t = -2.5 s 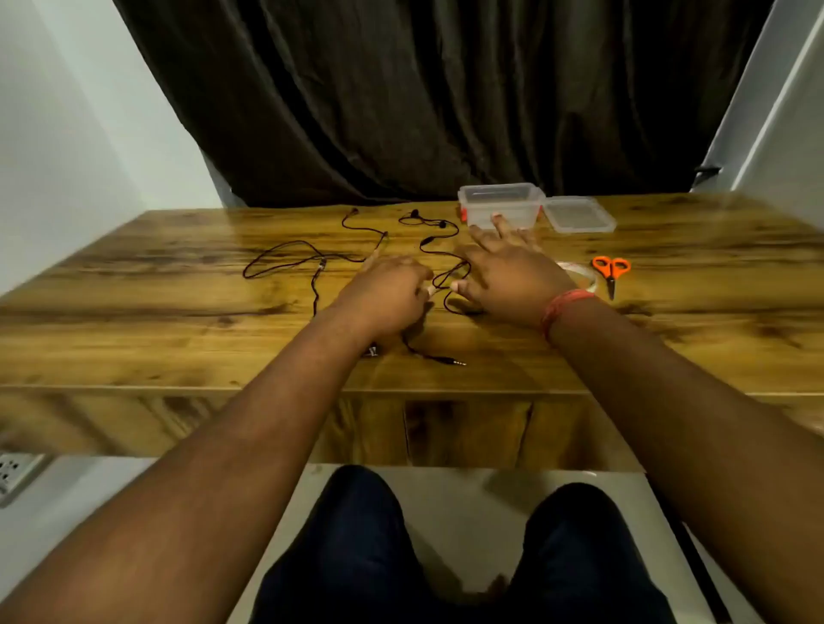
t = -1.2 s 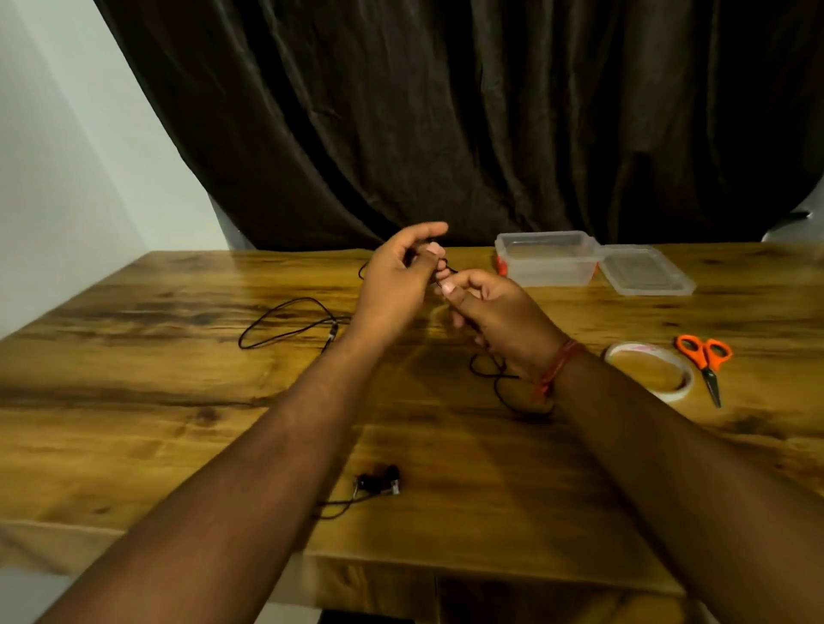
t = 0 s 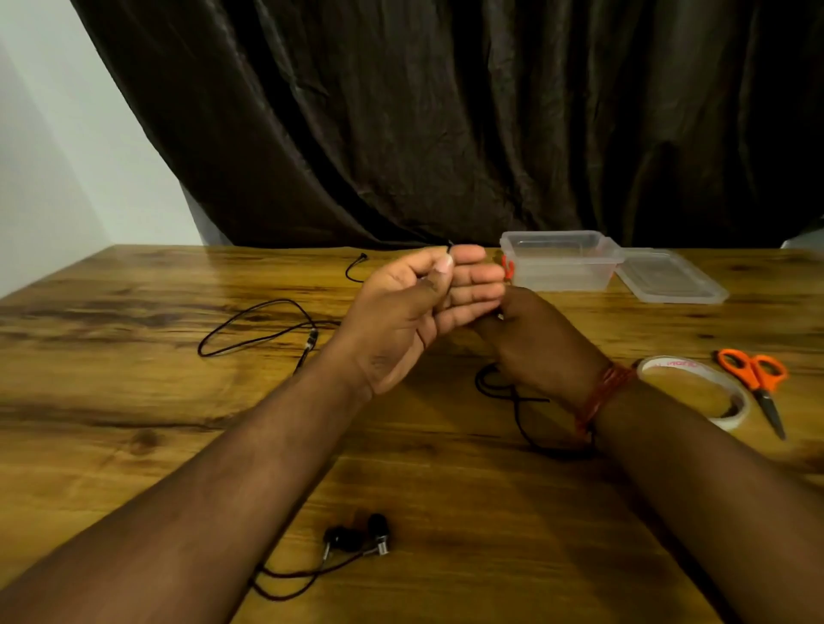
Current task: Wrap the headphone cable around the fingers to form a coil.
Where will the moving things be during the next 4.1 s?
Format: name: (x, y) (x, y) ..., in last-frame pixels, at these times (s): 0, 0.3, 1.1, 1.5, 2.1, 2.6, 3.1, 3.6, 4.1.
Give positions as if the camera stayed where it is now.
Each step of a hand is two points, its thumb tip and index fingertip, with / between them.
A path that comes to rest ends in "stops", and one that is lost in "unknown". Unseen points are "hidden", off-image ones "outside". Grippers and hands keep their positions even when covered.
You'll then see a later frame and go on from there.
black wired earphones: (483, 347) (444, 316) (460, 314) (443, 302) (464, 300) (431, 291) (463, 309) (469, 318) (450, 293)
left hand: (448, 261)/(480, 254) (426, 256)/(447, 242) (450, 265)/(478, 259) (440, 269)/(469, 267) (458, 269)/(491, 271) (428, 254)/(457, 250) (469, 291)/(487, 317) (465, 300)/(491, 321) (444, 267)/(476, 269)
right hand: (461, 312)/(443, 316) (438, 331)/(449, 347) (468, 309)/(446, 306) (447, 320)/(443, 325) (480, 293)/(468, 299) (437, 326)/(447, 344) (482, 279)/(481, 288) (485, 266)/(486, 277) (474, 298)/(467, 309)

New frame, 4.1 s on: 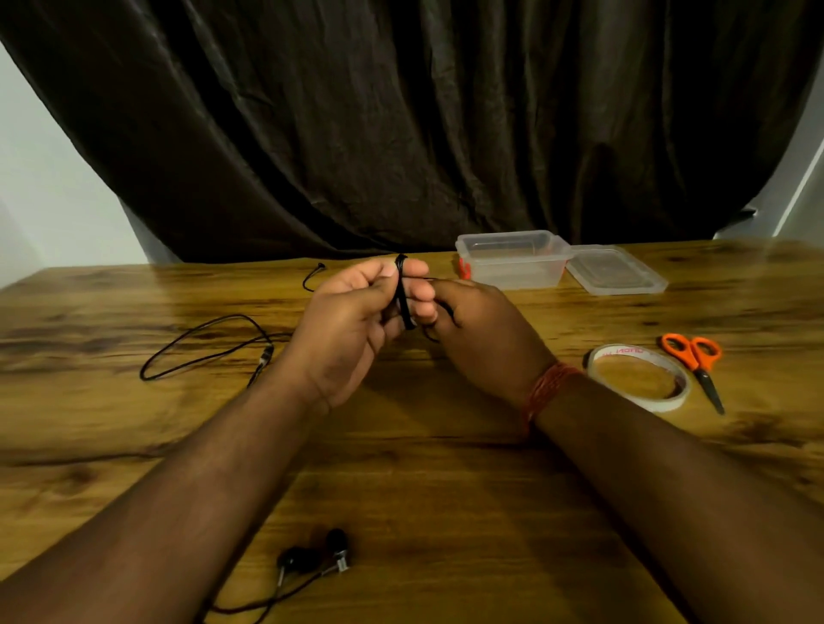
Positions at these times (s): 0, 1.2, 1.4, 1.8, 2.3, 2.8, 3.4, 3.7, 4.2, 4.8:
black wired earphones: (403, 296) (413, 298) (402, 288) (394, 301) (422, 304) (379, 272) (421, 312) (422, 302) (383, 274) (417, 289)
left hand: (394, 270)/(426, 270) (401, 273)/(437, 273) (387, 260)/(417, 250) (386, 273)/(414, 271) (413, 292)/(444, 304) (367, 249)/(394, 240) (414, 293)/(436, 316) (415, 289)/(444, 303) (375, 257)/(402, 241) (410, 295)/(433, 294)
right hand: (428, 300)/(422, 311) (427, 306)/(414, 307) (418, 310)/(414, 327) (404, 320)/(402, 315) (450, 261)/(441, 266) (399, 324)/(403, 339) (431, 276)/(436, 284) (443, 263)/(445, 279) (401, 327)/(404, 343) (414, 321)/(415, 322)

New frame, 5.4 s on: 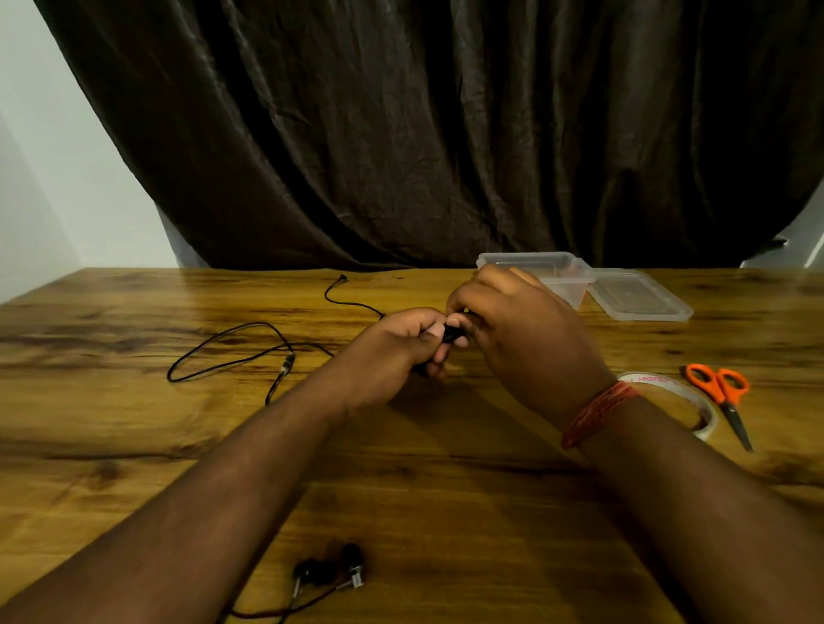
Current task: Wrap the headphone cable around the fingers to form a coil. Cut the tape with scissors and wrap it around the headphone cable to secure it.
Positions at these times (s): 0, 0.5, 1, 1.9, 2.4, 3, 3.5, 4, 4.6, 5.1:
roll of clear tape: (666, 407) (666, 407) (666, 407) (666, 407) (666, 407) (666, 407) (666, 407) (666, 407) (638, 411) (488, 359)
left hand: (443, 327)/(461, 348) (430, 319)/(440, 335) (436, 324)/(449, 337) (432, 301)/(454, 329) (431, 304)/(450, 337) (430, 305)/(448, 318) (422, 290)/(446, 314) (423, 288)/(450, 322) (424, 309)/(453, 324) (440, 313)/(453, 323)
right hand: (454, 317)/(456, 318) (449, 321)/(431, 304) (447, 330)/(441, 318) (444, 316)/(442, 309) (445, 318)/(443, 310) (448, 314)/(449, 302) (453, 313)/(449, 300) (533, 274)/(530, 282) (591, 413)/(581, 410) (476, 348)/(472, 330)

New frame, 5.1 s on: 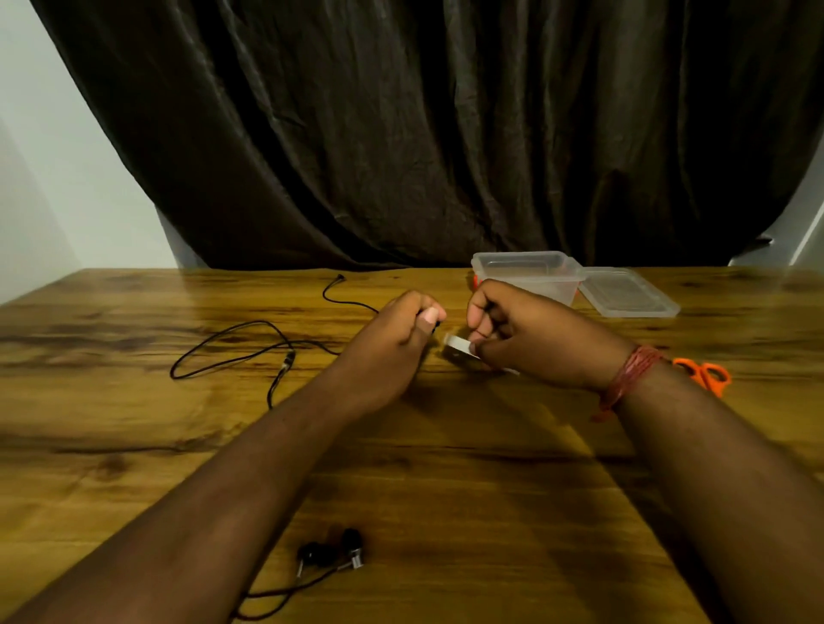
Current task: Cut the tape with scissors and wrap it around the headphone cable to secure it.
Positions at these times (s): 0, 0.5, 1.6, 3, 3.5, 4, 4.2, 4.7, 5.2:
black wired earphones: (434, 327) (414, 327) (414, 307) (406, 290) (418, 293) (415, 290) stops
roll of clear tape: (479, 352) (460, 343) (441, 346) (412, 361) (427, 363) (419, 364) stops
orange-handled scissors: (704, 381) (704, 381) (704, 381) (704, 381) (704, 381) (570, 377) (521, 376) (496, 379) (491, 372)
left hand: (434, 311)/(447, 320) (443, 329)/(437, 323) (410, 298)/(414, 310) (403, 274)/(407, 293) (413, 278)/(417, 295) (412, 278)/(415, 297) (413, 278)/(417, 298) (408, 275)/(411, 293) (411, 273)/(411, 293)
right hand: (469, 344)/(466, 326) (464, 338)/(461, 315) (456, 343)/(442, 343) (424, 393)/(413, 372) unknown

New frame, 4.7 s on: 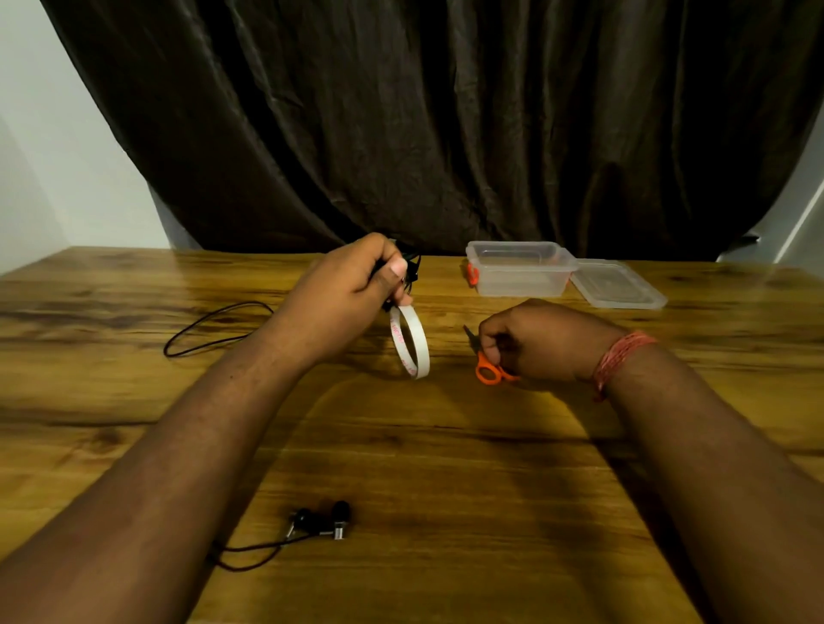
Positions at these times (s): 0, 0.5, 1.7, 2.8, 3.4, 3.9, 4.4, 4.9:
roll of clear tape: (409, 341) (406, 342) (402, 342) (404, 348) (404, 348) (418, 350) (411, 349) (485, 343)
orange-handled scissors: (487, 362) (482, 355) (485, 306) (458, 322) (520, 320) hidden hidden hidden
right hand: (502, 360)/(494, 365) (487, 364)/(497, 359) (498, 327)/(497, 304) (481, 333)/(468, 308) (555, 329)/(542, 319) unknown

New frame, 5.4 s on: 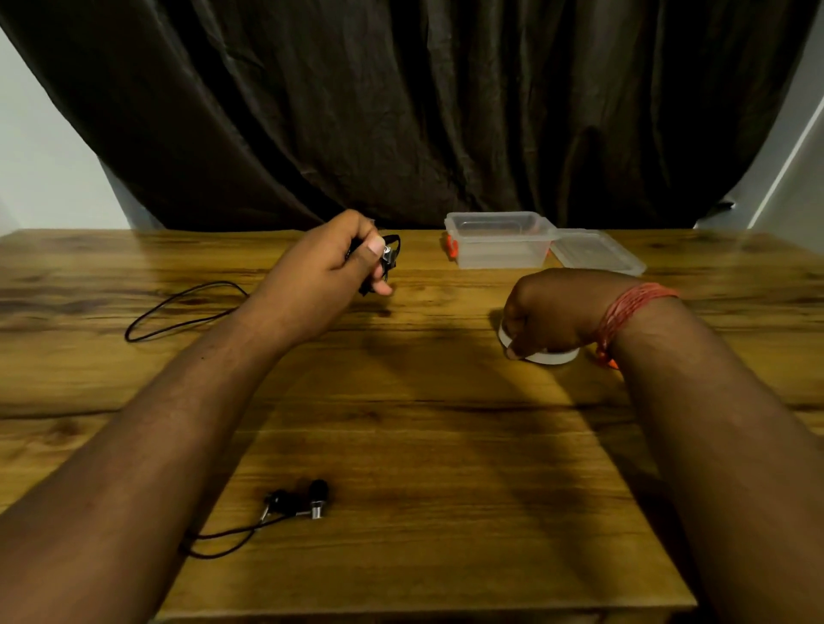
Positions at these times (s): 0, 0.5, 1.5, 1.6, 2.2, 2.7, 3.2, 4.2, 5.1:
black wired earphones: (384, 257) (405, 287) (415, 298) (430, 308) (439, 307) (436, 317) (435, 313) (419, 291) (407, 293)
roll of clear tape: (538, 342) (554, 333) stops
left hand: (381, 235)/(383, 255) (401, 260)/(403, 277) (402, 266)/(419, 282) (420, 275)/(435, 290) (433, 274)/(447, 274) (446, 272)/(446, 280) (447, 272)/(451, 285) (409, 266)/(409, 277) (401, 255)/(407, 273)
right hand: (502, 355)/(519, 348) (413, 258)/(415, 264) (471, 218)/(468, 220) (452, 231)/(448, 236) (464, 216)/(464, 223) (457, 221)/(456, 224) (451, 223)/(452, 225) (438, 267)/(429, 259) (429, 283)/(425, 275)

